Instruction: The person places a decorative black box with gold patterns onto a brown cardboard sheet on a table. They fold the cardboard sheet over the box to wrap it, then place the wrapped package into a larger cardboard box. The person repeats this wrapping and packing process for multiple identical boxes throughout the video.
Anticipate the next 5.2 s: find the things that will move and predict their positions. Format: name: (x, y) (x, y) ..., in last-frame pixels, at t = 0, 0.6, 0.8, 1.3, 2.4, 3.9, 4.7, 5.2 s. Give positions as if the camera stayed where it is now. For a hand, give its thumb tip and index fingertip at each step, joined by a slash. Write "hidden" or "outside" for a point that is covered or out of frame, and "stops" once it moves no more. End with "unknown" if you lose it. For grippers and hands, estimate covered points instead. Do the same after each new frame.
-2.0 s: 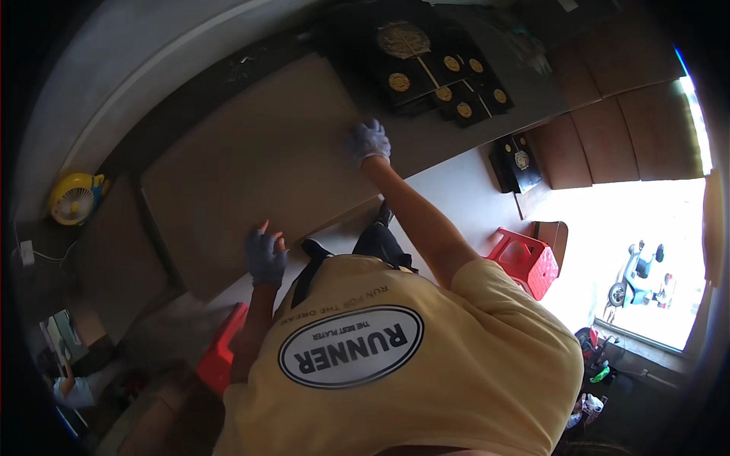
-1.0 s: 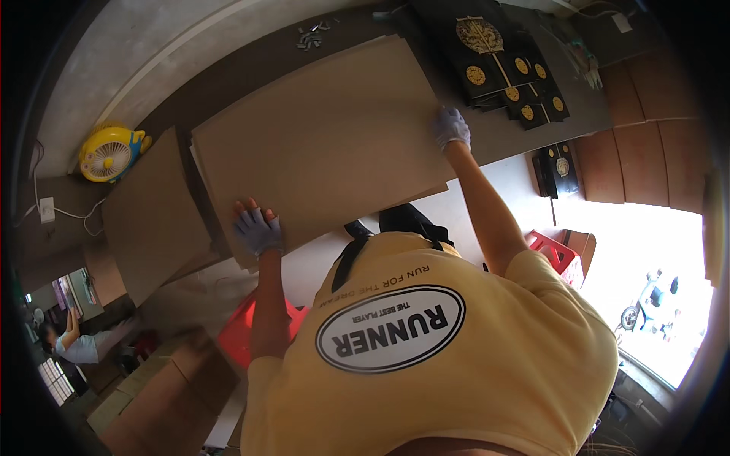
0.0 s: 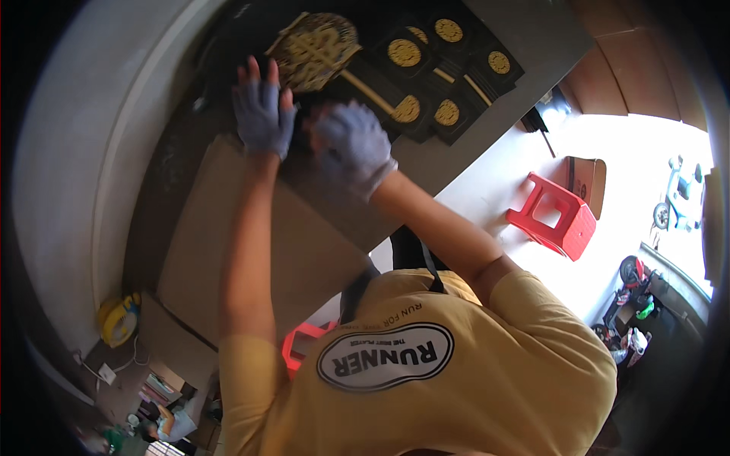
black and gold folding cardboard cover with brown back: (279, 251) (279, 251) (279, 251) (279, 251) (245, 269) (257, 293) (246, 273) (248, 266)
left hand: (288, 91)/(272, 60) (321, 51)/(312, 27) (326, 47)/(313, 22) (306, 68)/(277, 57) (357, 277)/(341, 254) (223, 282)/(197, 270) (226, 253)/(209, 247) (222, 253)/(202, 248)
right hand: (316, 150)/(312, 130) (346, 58)/(337, 34) (321, 7)/outside (391, 101)/(368, 75) (328, 212)/(336, 190) (204, 255)/(185, 237) (225, 248)/(208, 225) (231, 247)/(214, 225)

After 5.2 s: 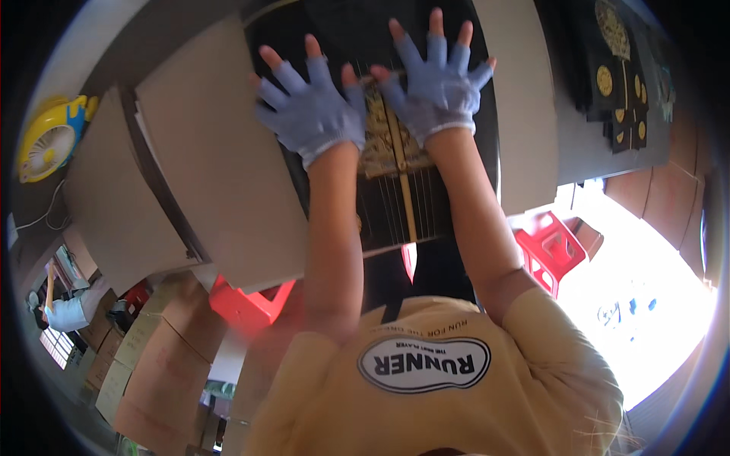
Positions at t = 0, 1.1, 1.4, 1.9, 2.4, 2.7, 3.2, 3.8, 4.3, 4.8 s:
black and gold folding cardboard cover with brown back: (386, 114) (389, 133) (377, 123) (387, 111) (389, 120) (397, 117) (384, 113) (376, 121) (385, 125) (380, 158)
left hand: (344, 70)/(311, 41) (340, 79)/(311, 45) (393, 169)/(374, 127) (391, 170)/(377, 128) (394, 160)/(382, 120) (396, 156)/(385, 116) (388, 167)/(380, 128) (424, 167)/(396, 130) (451, 171)/(422, 136) (407, 162)/(398, 132)
right hand: (380, 69)/(397, 21) (382, 75)/(397, 26) (371, 75)/(384, 30) outside (418, 118)/(391, 94) (443, 217)/(426, 180) outside (308, 74)/(287, 42) (284, 250)/(251, 239) (419, 250)/(402, 244)

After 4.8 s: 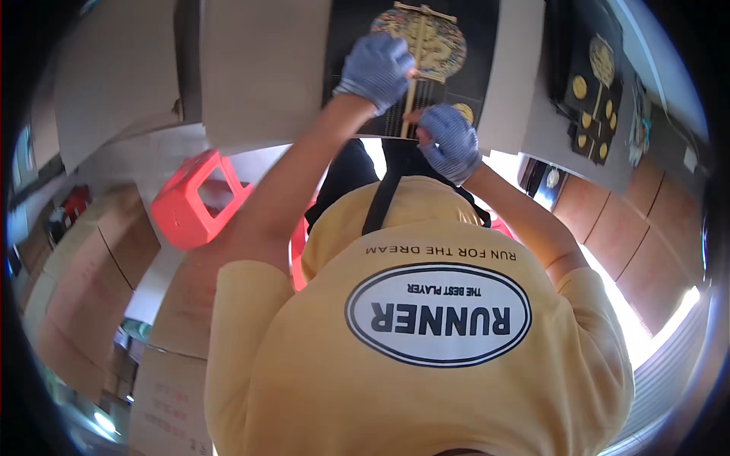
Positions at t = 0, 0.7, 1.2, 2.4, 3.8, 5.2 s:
black and gold folding cardboard cover with brown back: (419, 43) (446, 78) (433, 71) (429, 62) (587, 60) (597, 68)
left hand: (411, 82)/(413, 58) (399, 55)/(412, 31) (399, 55)/(413, 30) (415, 76)/(417, 40) (574, 72)/(591, 57) (549, 58)/(563, 45)
right hand: (409, 141)/(397, 130) (499, 156)/(517, 140) (519, 145)/(525, 136) (399, 131)/(407, 90) (585, 130)/(584, 118) (558, 111)/(581, 100)

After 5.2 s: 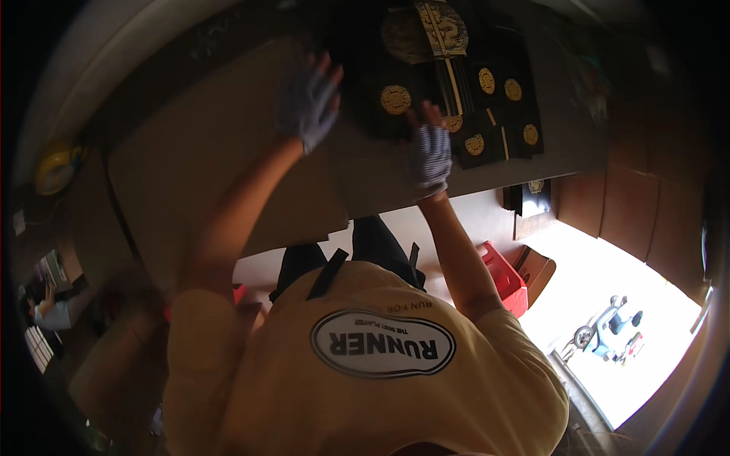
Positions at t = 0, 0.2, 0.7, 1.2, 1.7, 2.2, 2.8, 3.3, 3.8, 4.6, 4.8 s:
black and gold folding cardboard cover with brown back: (222, 160) (222, 160) (212, 178) (213, 177) (213, 180) (216, 189) (226, 184) (223, 186) (232, 197) (228, 182) (228, 182)
left hand: (338, 95)/(342, 67) (330, 172)/(338, 146) (213, 234)/(202, 213) (218, 239)/(207, 219) (201, 237)/(187, 220) (144, 212)/(148, 210) (206, 157)/(193, 138) (205, 164)/(193, 146) (201, 164)/(191, 144) (247, 217)/(231, 193) (249, 218)/(233, 193)
right hand: (404, 136)/(414, 105) (377, 118)/(386, 89) (346, 114)/(369, 93) (336, 114)/(359, 104) (359, 100)/(378, 98) (343, 85)/(345, 66) (217, 146)/(217, 115) (220, 161)/(216, 135) (220, 162)/(216, 134) (276, 254)/(262, 229) (277, 252)/(265, 224)

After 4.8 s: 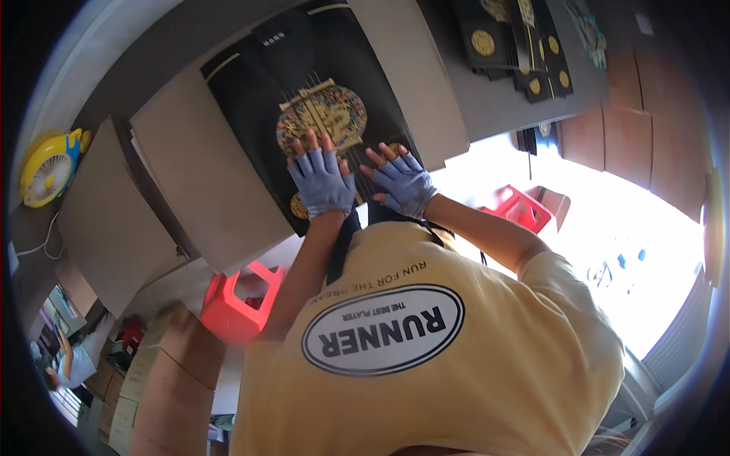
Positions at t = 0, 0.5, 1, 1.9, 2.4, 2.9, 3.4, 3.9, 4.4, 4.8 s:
black and gold folding cardboard cover with brown back: (319, 120) (312, 126) (318, 124) (316, 118) (318, 125) (321, 126) (346, 110) (491, 1) (495, 0) (502, 1)
left hand: (344, 160)/(323, 133) (353, 161)/(332, 133) (359, 151)/(336, 125) (347, 159)/(326, 133) (341, 162)/(322, 135) (331, 154)/(326, 127) (336, 157)/(324, 127) (475, 25)/(474, 2) (468, 26)/(467, 3) (445, 51)/(450, 28)
right hand: (375, 197)/(362, 166) (187, 59)/(176, 37) (291, 275)/(275, 277) (403, 198)/(388, 164) (321, 72)/(313, 38) (415, 195)/(415, 171) (425, 161)/(422, 142) (522, 53)/(516, 55) (499, 64)/(513, 47) (492, 58)/(509, 41)

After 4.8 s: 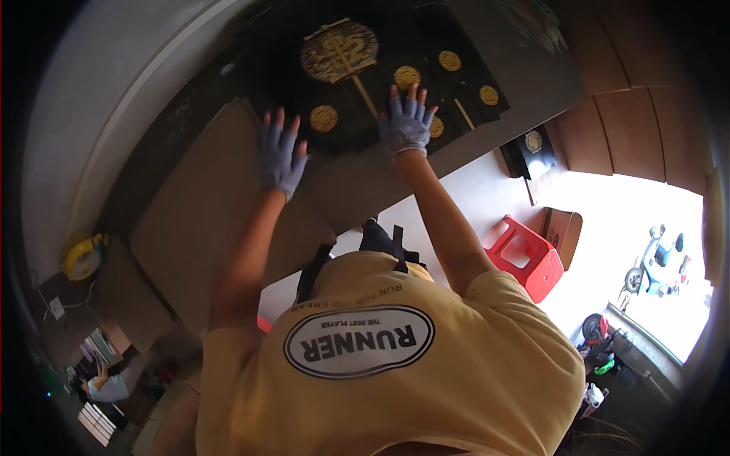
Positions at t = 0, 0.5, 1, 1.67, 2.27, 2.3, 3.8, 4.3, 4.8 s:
black and gold folding cardboard cover with brown back: (217, 222) (206, 239) (202, 245) (224, 220) (230, 214) (225, 218) (210, 248) (202, 240) (214, 247)
left hand: (304, 144)/(300, 118) (265, 282)/(262, 267) (184, 283)/(178, 278) (189, 285)/(176, 284) (183, 282)/(173, 282) (184, 282)/(175, 283) (210, 208)/(193, 196) (211, 213)/(197, 202) (208, 215)/(195, 206)
right hand: (382, 115)/(395, 86) (288, 168)/(312, 139) (311, 147)/(323, 141) (286, 170)/(300, 154) (302, 153)/(307, 150) (297, 156)/(303, 152) (214, 198)/(203, 174) (225, 214)/(213, 193) (224, 217)/(211, 195)

